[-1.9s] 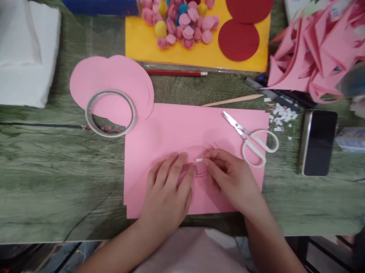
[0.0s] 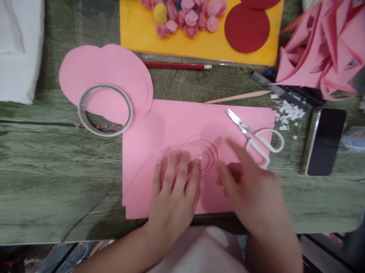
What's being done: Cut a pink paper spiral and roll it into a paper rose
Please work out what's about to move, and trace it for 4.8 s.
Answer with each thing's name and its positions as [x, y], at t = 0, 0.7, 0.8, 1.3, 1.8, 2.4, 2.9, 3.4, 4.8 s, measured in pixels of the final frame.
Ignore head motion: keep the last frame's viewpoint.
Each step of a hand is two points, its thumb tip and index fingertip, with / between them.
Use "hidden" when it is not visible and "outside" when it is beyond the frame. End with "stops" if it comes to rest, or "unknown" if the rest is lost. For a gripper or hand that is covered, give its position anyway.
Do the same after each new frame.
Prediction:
white-handled scissors: [253, 136] [253, 136] [253, 136] [253, 136] [253, 136] [253, 136] [253, 136] [253, 136] [251, 174]
pink paper spiral: [201, 155] [201, 155] [201, 155] [201, 155] [201, 155] [200, 155] [202, 165] [203, 165] [198, 160]
left hand: [195, 185]/[198, 163] [192, 184]/[198, 162] [192, 183]/[198, 162] [195, 186]/[200, 168] [191, 164]/[199, 149] [204, 142]/[204, 138] [214, 143]/[208, 140] [199, 151]/[191, 153] [194, 132]/[186, 140]
right hand: [222, 165]/[222, 148] [214, 176]/[202, 160] [214, 174]/[201, 159] [210, 175]/[202, 159] [219, 184]/[205, 162] [219, 182]/[204, 161] [216, 180]/[204, 161] [218, 164]/[214, 162] [257, 191]/[248, 188]

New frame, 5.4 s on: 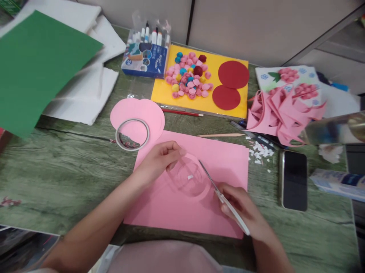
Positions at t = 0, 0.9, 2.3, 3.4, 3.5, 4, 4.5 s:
left hand: [185, 151]/[177, 160] [186, 151]/[177, 160] [187, 154]/[181, 160] [186, 157]/[181, 163] [186, 158]/[181, 164] [189, 161]/[183, 168] [188, 160]/[183, 167]

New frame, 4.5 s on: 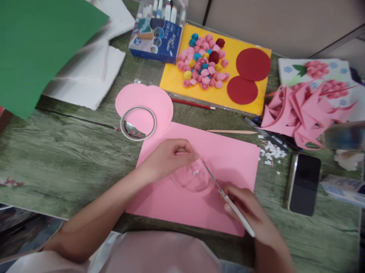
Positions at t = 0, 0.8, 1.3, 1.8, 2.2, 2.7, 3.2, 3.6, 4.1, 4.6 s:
white-handled scissors: [224, 195] [223, 194] [265, 175] [272, 174] [248, 166] [239, 158] stops
pink paper spiral: [192, 174] [192, 173] [194, 172] [194, 172] [196, 172] [196, 180] [197, 176] [201, 170] [199, 173] [199, 174]
left hand: [199, 155]/[192, 162] [199, 156]/[192, 163] [198, 155]/[191, 161] [198, 155]/[191, 160] [199, 153]/[192, 160] [203, 156]/[191, 164] [205, 161]/[201, 158] [202, 153]/[195, 157] [205, 162]/[202, 161] [207, 158]/[201, 162]
right hand: [221, 203]/[227, 208] [220, 203]/[228, 209] [271, 180]/[253, 187] [283, 175]/[261, 178] [245, 176]/[249, 164] [241, 173]/[238, 163] [205, 160]/[205, 169] [217, 156]/[211, 161] [207, 159]/[209, 165] [212, 159]/[208, 164]

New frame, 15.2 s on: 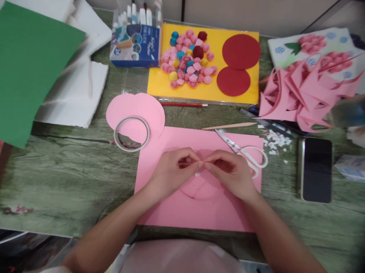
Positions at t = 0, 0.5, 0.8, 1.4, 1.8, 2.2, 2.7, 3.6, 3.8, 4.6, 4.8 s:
pink paper spiral: [199, 177] [201, 180] [203, 186] [205, 192] [204, 192] [204, 190] [206, 191] [207, 196] [207, 194] [208, 191] [204, 190]
left hand: [203, 163]/[201, 167] [205, 164]/[203, 166] [204, 168]/[204, 170] [203, 175]/[204, 174] [200, 173]/[201, 172] [201, 174]/[202, 172] [197, 177]/[206, 176] [207, 191]/[215, 186] [208, 189]/[216, 184] [208, 182]/[211, 180] [201, 172]/[204, 166]
right hand: [203, 164]/[202, 167] [206, 163]/[207, 164] [205, 166]/[209, 167] [205, 172]/[206, 166] [206, 170]/[203, 165] [204, 170]/[207, 167] [203, 174]/[212, 171] [201, 177]/[216, 173] [202, 175]/[218, 172] [200, 179]/[218, 172] [201, 176]/[222, 169]

